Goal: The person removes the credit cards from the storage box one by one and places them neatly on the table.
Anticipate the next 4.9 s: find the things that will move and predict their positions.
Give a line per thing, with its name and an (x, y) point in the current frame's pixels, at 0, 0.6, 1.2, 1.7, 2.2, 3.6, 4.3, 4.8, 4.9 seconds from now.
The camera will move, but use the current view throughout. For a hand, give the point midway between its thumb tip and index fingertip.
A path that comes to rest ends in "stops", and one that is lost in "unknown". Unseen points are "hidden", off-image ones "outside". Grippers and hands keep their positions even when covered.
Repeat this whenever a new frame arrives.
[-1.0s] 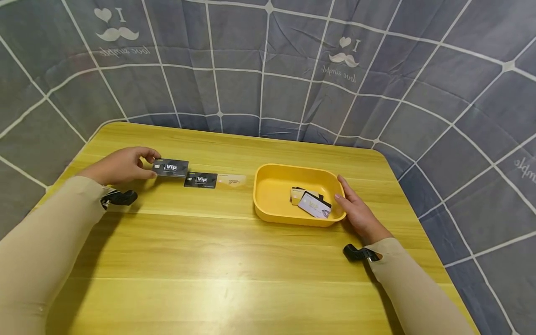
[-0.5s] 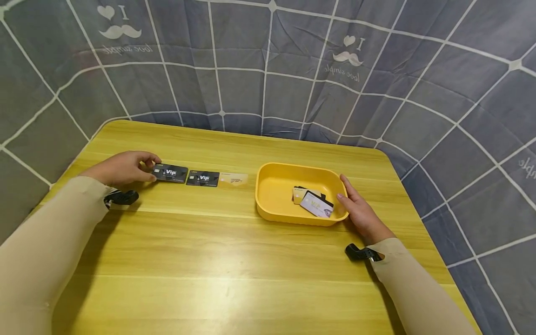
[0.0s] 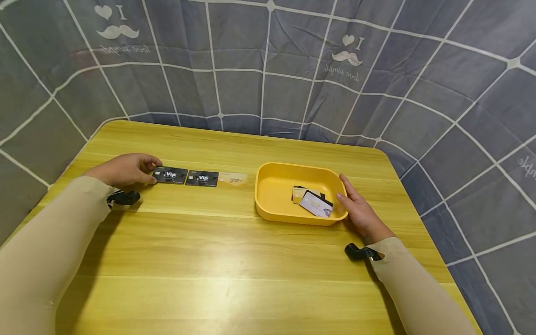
left hand: (156, 175) (158, 175) (158, 176) (157, 176) (157, 173) (195, 153) (275, 168) (301, 184) (304, 187)

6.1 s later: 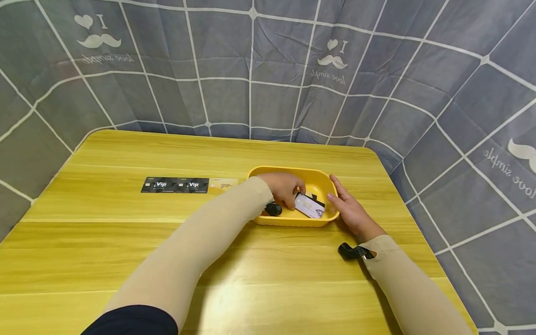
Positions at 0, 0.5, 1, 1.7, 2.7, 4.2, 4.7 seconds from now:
pale lavender card: (309, 207) (309, 206) (309, 206) (309, 205) (310, 205) (227, 167) (213, 183)
left hand: (297, 203) (296, 203) (296, 202) (295, 202) (296, 200) (212, 167) (197, 184)

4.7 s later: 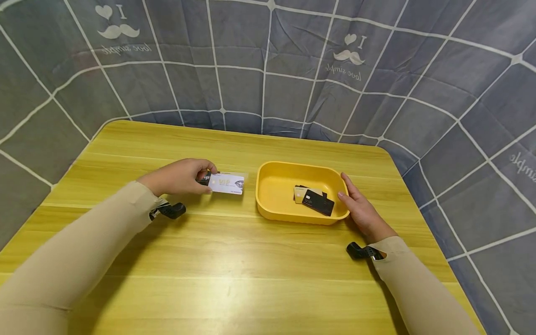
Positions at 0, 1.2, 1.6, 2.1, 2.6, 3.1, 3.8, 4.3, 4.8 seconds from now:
pale lavender card: (226, 183) (236, 200) (234, 202) (234, 201) (235, 201) (235, 202) (227, 200) stops
left hand: (210, 184) (217, 200) (218, 200) (218, 199) (219, 198) (219, 198) (223, 189) (270, 175) (304, 181)

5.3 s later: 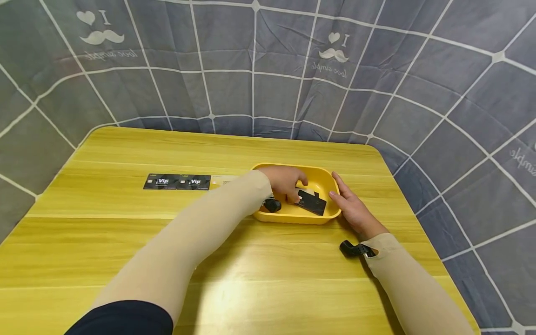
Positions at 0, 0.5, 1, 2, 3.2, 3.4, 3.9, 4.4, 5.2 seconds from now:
plain black chip card: (311, 203) (311, 202) (311, 202) (311, 201) (312, 198) (311, 196) (312, 196) (310, 192) (265, 163)
left hand: (301, 194) (299, 198) (299, 198) (299, 198) (301, 193) (300, 192) (301, 192) (300, 187) (248, 161)

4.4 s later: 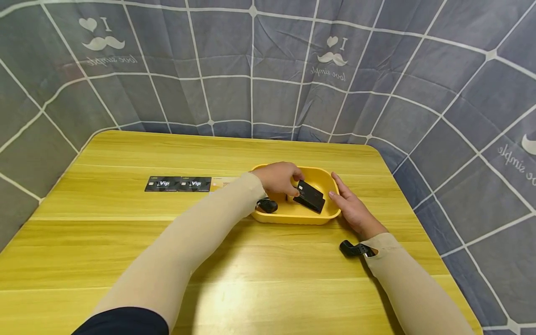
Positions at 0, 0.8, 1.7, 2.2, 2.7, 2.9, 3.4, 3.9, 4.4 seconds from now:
plain black chip card: (309, 193) (265, 164) (191, 203) (191, 207) (192, 206) (192, 206) (194, 205) (196, 214) (197, 213)
left hand: (299, 187) (248, 163) (175, 202) (177, 207) (178, 207) (179, 208) (179, 208) (181, 215) (183, 212)

